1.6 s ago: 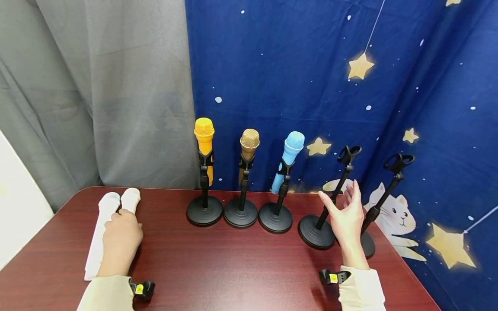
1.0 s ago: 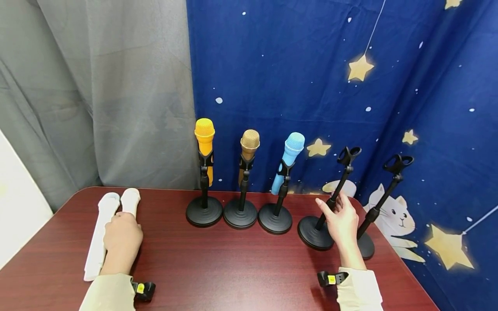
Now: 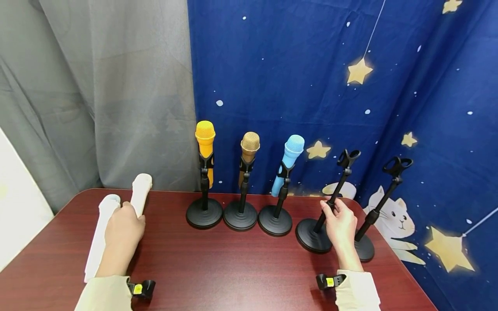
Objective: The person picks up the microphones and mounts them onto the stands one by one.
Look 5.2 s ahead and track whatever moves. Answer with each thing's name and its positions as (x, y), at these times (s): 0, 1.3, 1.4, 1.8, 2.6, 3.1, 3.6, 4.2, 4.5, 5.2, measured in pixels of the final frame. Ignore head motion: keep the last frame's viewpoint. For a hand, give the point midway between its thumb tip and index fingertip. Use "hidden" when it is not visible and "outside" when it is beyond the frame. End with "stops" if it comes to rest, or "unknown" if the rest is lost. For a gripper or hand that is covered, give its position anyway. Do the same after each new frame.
cream-colored microphone: (136, 208) (161, 205) (164, 204) (176, 201) (195, 195) (197, 192) (205, 170) (237, 148) (249, 158) (251, 166)
black microphone stand: (330, 206) (305, 209) (299, 211) (272, 224) (251, 235) (251, 234) (250, 234) (247, 235) (244, 237) (244, 238)
left hand: (128, 216) (157, 200) (159, 199) (174, 195) (196, 195) (205, 195) (210, 168) (243, 146) (262, 160) (262, 171)
right hand: (320, 200) (290, 207) (284, 210) (257, 224) (235, 237) (234, 236) (233, 235) (232, 236) (229, 238) (228, 239)

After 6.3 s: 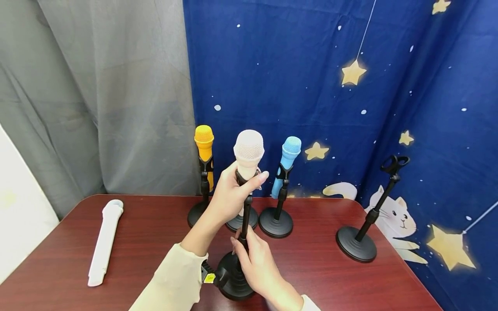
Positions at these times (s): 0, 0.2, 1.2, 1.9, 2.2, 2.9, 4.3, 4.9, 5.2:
cream-colored microphone: (247, 175) (247, 174) (248, 175) (248, 175) (248, 175) (248, 175) (248, 175) (245, 192) (245, 192)
left hand: (258, 175) (258, 176) (231, 193) (245, 242) stops
right hand: (227, 240) (227, 241) (229, 261) (231, 279) stops

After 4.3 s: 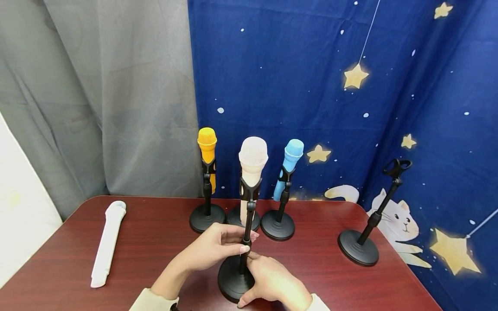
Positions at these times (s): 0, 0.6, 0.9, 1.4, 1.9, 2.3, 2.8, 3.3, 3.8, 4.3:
cream-colored microphone: (251, 181) (248, 195) (248, 195) (248, 198) (247, 207) stops

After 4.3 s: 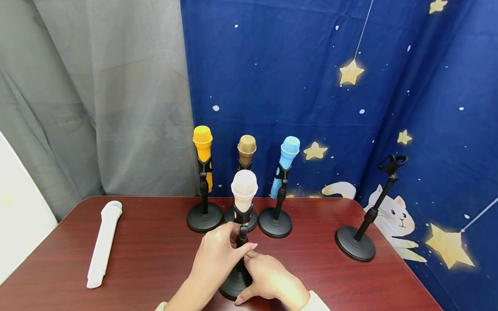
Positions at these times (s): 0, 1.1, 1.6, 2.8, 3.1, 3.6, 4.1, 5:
cream-colored microphone: (243, 205) (243, 205) (243, 205) (262, 211) (281, 211) (309, 205) (323, 196) (326, 177)
black microphone stand: (242, 246) (242, 247) (242, 246) (259, 252) (276, 251) (303, 241) (319, 231) (321, 208)
left hand: (243, 242) (245, 245) (245, 248) (248, 287) (262, 286) (289, 280) (305, 266) (309, 244)
right hand: (232, 278) (235, 281) (234, 281) (246, 288) (262, 289) (289, 279) (303, 266) (308, 241)

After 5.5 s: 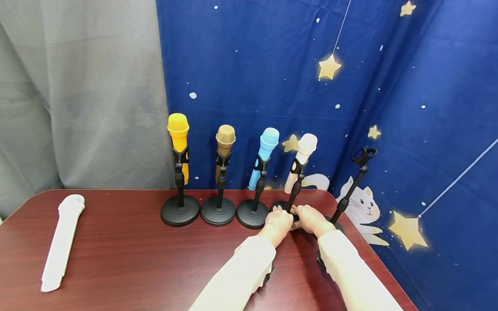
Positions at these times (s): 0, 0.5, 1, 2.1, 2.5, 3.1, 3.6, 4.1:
white microphone: (62, 242) (62, 242) (62, 242) (62, 243) (62, 242) (62, 241) (63, 230) (101, 210)
left hand: (283, 222) (283, 227) (240, 234) (53, 224) (55, 229) (56, 234) (60, 227) (104, 204)
right hand: (285, 223) (286, 216) (315, 202) (361, 187) (349, 186) (339, 193) (343, 192) (331, 190)

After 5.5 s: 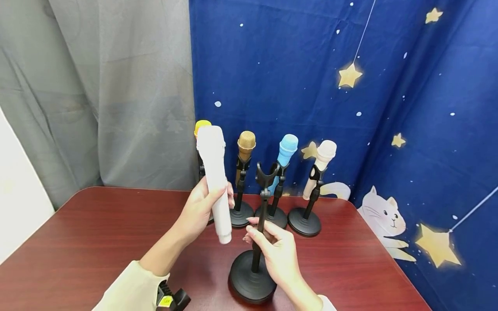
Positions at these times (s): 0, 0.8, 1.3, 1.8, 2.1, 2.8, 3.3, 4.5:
white microphone: (217, 184) (252, 159) (258, 166) (255, 170) (252, 172) (251, 175) stops
black microphone stand: (259, 235) (246, 242) stops
left hand: (222, 184) (264, 170) (271, 176) (268, 177) (265, 177) (265, 185) (255, 173) (247, 251)
right hand: (243, 225) (229, 237) (227, 235) (227, 239) (228, 240) (228, 240) (223, 245) (229, 288)

